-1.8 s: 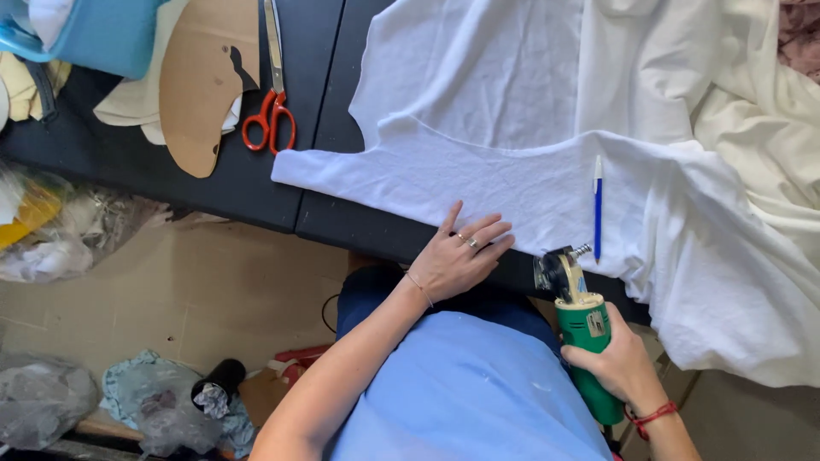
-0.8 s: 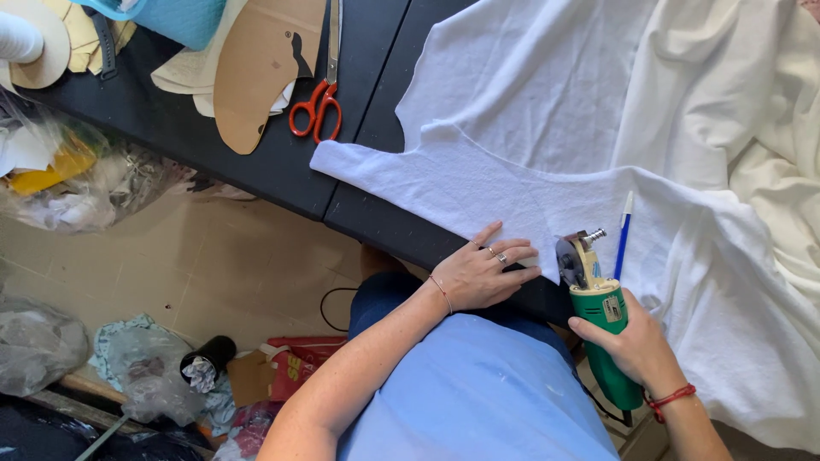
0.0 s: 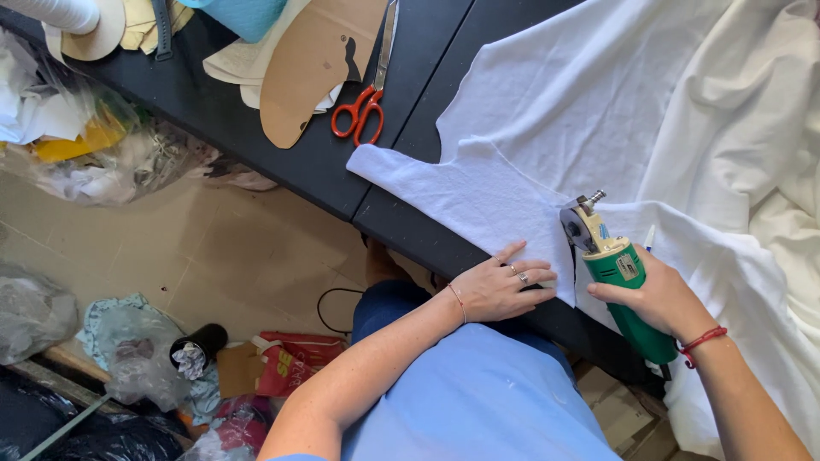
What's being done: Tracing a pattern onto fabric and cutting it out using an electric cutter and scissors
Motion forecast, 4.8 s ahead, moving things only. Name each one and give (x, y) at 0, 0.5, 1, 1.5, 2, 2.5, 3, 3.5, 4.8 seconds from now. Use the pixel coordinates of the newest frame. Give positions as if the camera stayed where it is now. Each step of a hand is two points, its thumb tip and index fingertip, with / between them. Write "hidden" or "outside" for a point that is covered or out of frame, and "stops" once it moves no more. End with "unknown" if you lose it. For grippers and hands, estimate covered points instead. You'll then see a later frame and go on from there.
green electric rotary cutter: (618, 274) (606, 228) (577, 187) (561, 155) (536, 134) (539, 136) (604, 237) (515, 336) (531, 284)
left hand: (538, 300)/(551, 291) (406, 177)/(417, 168) (399, 172)/(405, 171) (394, 173)/(396, 175) (390, 176)/(390, 178) (388, 178)/(392, 172) (389, 173)/(400, 170) (441, 226)/(459, 214) (442, 253)/(459, 232)
right hand: (591, 290)/(599, 256) (583, 251)/(592, 223) (563, 216)/(565, 182) (561, 189)/(550, 156) (552, 165)/(540, 138) (559, 168)/(543, 136) (585, 271)/(590, 210) (486, 333)/(515, 323) (504, 295)/(526, 268)

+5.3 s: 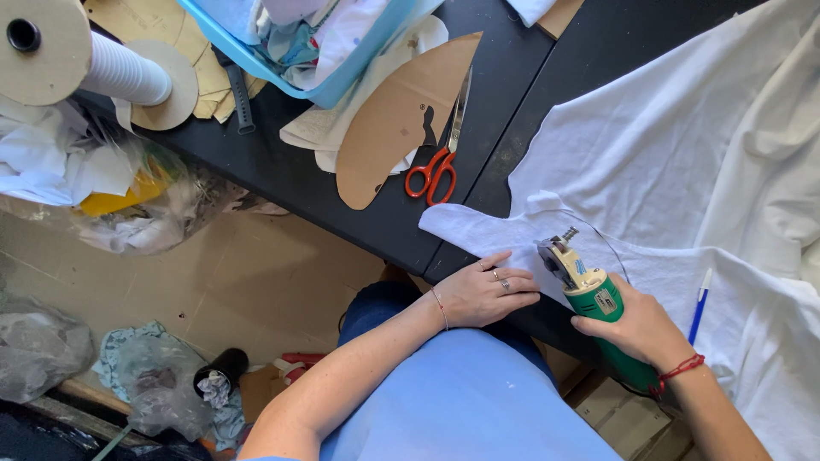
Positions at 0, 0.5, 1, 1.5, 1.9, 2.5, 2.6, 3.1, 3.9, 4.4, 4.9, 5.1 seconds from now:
green electric rotary cutter: (597, 305) (568, 294) (540, 289) (546, 291) (645, 368) (689, 373) (686, 376) (682, 371) (623, 317) stops
red-handled scissors: (447, 151) (447, 151) (447, 151) (447, 151) (447, 151) (447, 151) (447, 151) (447, 151) (447, 151) (447, 151) (451, 157) (468, 182)
small curved white fabric piece: (602, 262) (602, 262) (602, 262) (602, 262) (602, 262) (607, 275) (596, 268) (615, 276) (590, 373) (437, 323) (409, 268) (395, 213)
left hand: (520, 297)/(535, 293) (483, 231)/(485, 233) (482, 222)/(484, 225) (481, 218)/(485, 222) (504, 227)/(519, 227) (566, 251)/(561, 238) (546, 239)/(542, 222) (568, 245)/(559, 239) (569, 374)/(567, 363) (423, 330)/(416, 322) (410, 250)/(413, 236) (412, 176)/(424, 150)
right hand: (575, 324)/(584, 286) (540, 306)/(561, 277) (512, 281)/(530, 282) (521, 298)/(536, 290) (617, 369)/(632, 353) (665, 381)/(684, 366) (665, 381)/(683, 366) (662, 377)/(688, 358) (590, 321)/(655, 312) (440, 194)/(453, 189) (437, 195)/(463, 164) (455, 219)/(477, 193)

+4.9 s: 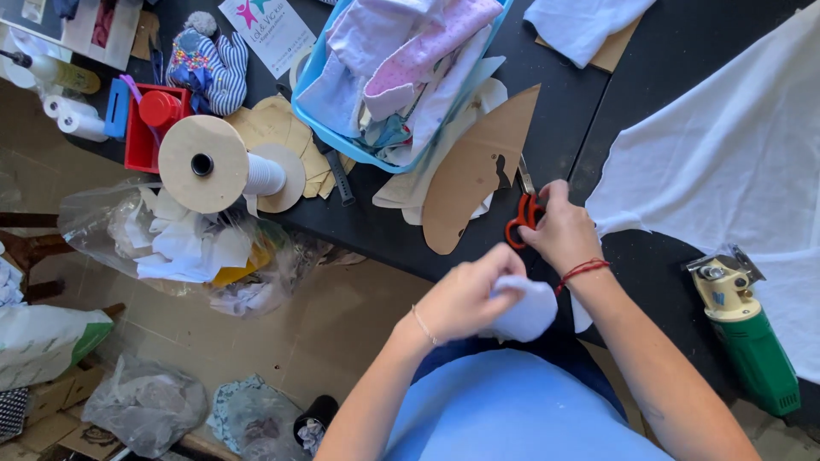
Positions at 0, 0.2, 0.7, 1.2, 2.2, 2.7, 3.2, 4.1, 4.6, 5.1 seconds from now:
red-handled scissors: (529, 196) (552, 218) (568, 325) (538, 320) (541, 306) (546, 307) (541, 290) (548, 284) (550, 279) (554, 280)
small curved white fabric piece: (525, 309) (496, 259) (496, 245) (506, 244) stops
left hand: (520, 292)/(520, 278) (503, 222)/(512, 198) (514, 282)/(504, 283) (525, 270)/(525, 276) (528, 284)/(527, 283) (519, 280)/(515, 278) (526, 287)/(521, 285) (514, 276)/(505, 275) (515, 281)/(508, 281) (508, 277)/(500, 276)
right hand: (523, 233)/(544, 202) (548, 255)/(563, 227) (550, 352)/(560, 348) (522, 334)/(519, 331) (522, 322)/(525, 318) (528, 326)/(532, 321) (522, 303)/(525, 301) (531, 297)/(533, 295) (531, 293)/(537, 289) (536, 299)/(541, 294)

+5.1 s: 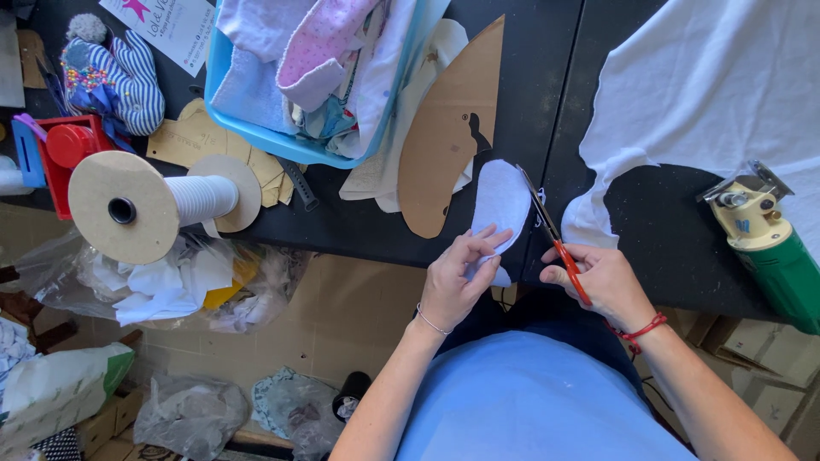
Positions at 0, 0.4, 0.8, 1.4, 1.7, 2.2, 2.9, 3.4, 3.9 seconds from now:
green electric rotary cutter: (770, 252) (770, 252) (770, 252) (770, 252) (770, 252) (770, 252) (770, 252) (753, 268) (743, 281)
red-handled scissors: (556, 241) (552, 232) (552, 228) (558, 227) (562, 219) (521, 198) (482, 189) stops
large white fabric sheet: (724, 87) (724, 87) (724, 87) (724, 87) (724, 87) (724, 87) (724, 87) outside outside
small curved white fabric piece: (500, 213) (499, 212) (499, 214) (496, 218) (486, 216) (467, 223) (405, 150) (405, 161) (405, 161)
left hand: (502, 257)/(493, 258) (501, 257)/(492, 257) (502, 261)/(492, 261) (486, 259)/(477, 259) (472, 252)/(462, 253) (438, 269)/(463, 257) (478, 202)/(490, 173) (627, 194)/(630, 188) (651, 144)/(615, 127)
right hand: (539, 268)/(544, 258) (535, 256)/(539, 248) (533, 251)/(538, 244) (542, 256)/(546, 247) (540, 263)/(548, 231) (525, 237)/(529, 197) (694, 258)/(697, 231) (759, 294)/(801, 243) outside

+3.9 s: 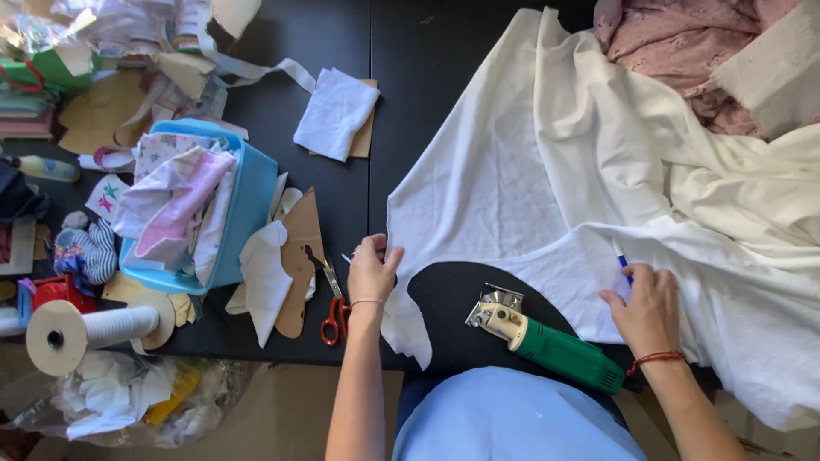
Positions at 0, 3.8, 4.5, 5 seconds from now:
blue and white pen: (625, 269) hidden (609, 222) (595, 239)
large white fabric sheet: (596, 205) (521, 148) (528, 153) (524, 157)
left hand: (399, 250)/(385, 240) (364, 160)/(353, 151) (362, 258)/(358, 262) (363, 266)/(356, 266)
right hand: (604, 295)/(625, 275) (642, 133)/(684, 116) (598, 231)/(606, 231) (585, 241)/(597, 240)

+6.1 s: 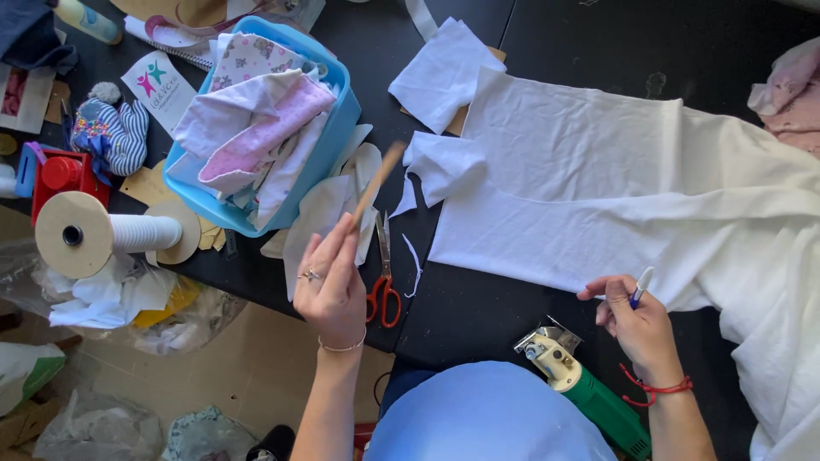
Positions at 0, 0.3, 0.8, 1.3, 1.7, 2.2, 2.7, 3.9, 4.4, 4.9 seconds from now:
blue and white pen: (638, 292) (647, 285) (621, 264) (607, 265) (604, 265) (662, 250) (496, 186) (647, 327) (494, 231) (562, 291)
curved brown cardboard pattern: (369, 195) (528, 246) (534, 245) (525, 241) (523, 240) (528, 239) (508, 238) (528, 241) stops
left hand: (341, 244)/(357, 233) (532, 297)/(541, 297) (523, 270)/(539, 262) (514, 265)/(526, 248) (518, 270)/(524, 246) (542, 263)/(548, 245) (533, 268)/(516, 224) (532, 277)/(521, 223) (445, 210)/(466, 216) (452, 213)/(464, 207)
right hand: (610, 277)/(588, 293) (639, 264)/(594, 268) (587, 262)/(594, 254) (574, 263)/(582, 256) (572, 261)/(582, 253) (646, 239)/(627, 244) (475, 196)/(473, 190) (627, 307)/(628, 302) (475, 228)/(472, 217) (530, 280)/(529, 277)

